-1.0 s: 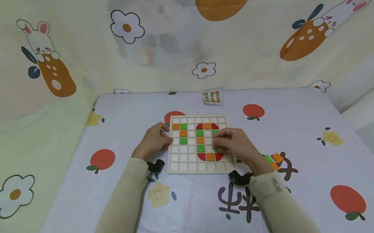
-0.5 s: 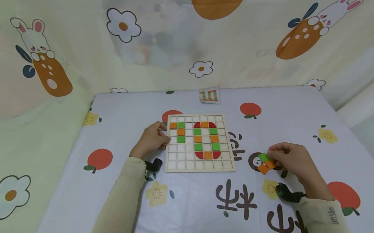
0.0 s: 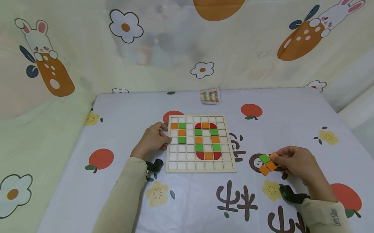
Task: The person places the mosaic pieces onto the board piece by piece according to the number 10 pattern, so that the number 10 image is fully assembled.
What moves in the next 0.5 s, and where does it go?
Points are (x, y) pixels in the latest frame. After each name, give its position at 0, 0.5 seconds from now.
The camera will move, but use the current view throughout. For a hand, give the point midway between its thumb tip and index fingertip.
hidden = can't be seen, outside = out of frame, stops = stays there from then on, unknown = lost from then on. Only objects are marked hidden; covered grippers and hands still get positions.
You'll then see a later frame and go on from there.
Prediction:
orange square tile: (273, 156) (263, 149)
right hand: (279, 156) (269, 144)

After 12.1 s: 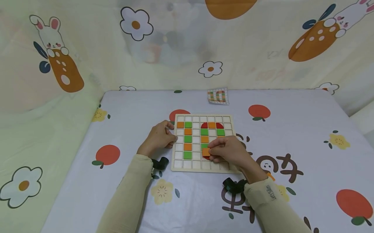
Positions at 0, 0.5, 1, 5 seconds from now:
orange square tile: (206, 152) (198, 153) (197, 154) hidden
orange square tile: (271, 177) (271, 177) (271, 177) (188, 155)
right hand: (216, 148) (208, 149) (207, 150) (199, 151)

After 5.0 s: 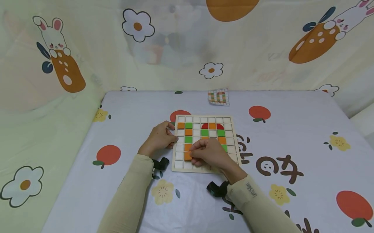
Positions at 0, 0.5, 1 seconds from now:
orange square tile: (188, 155) (181, 155) (180, 155)
right hand: (199, 152) (192, 151) (190, 151)

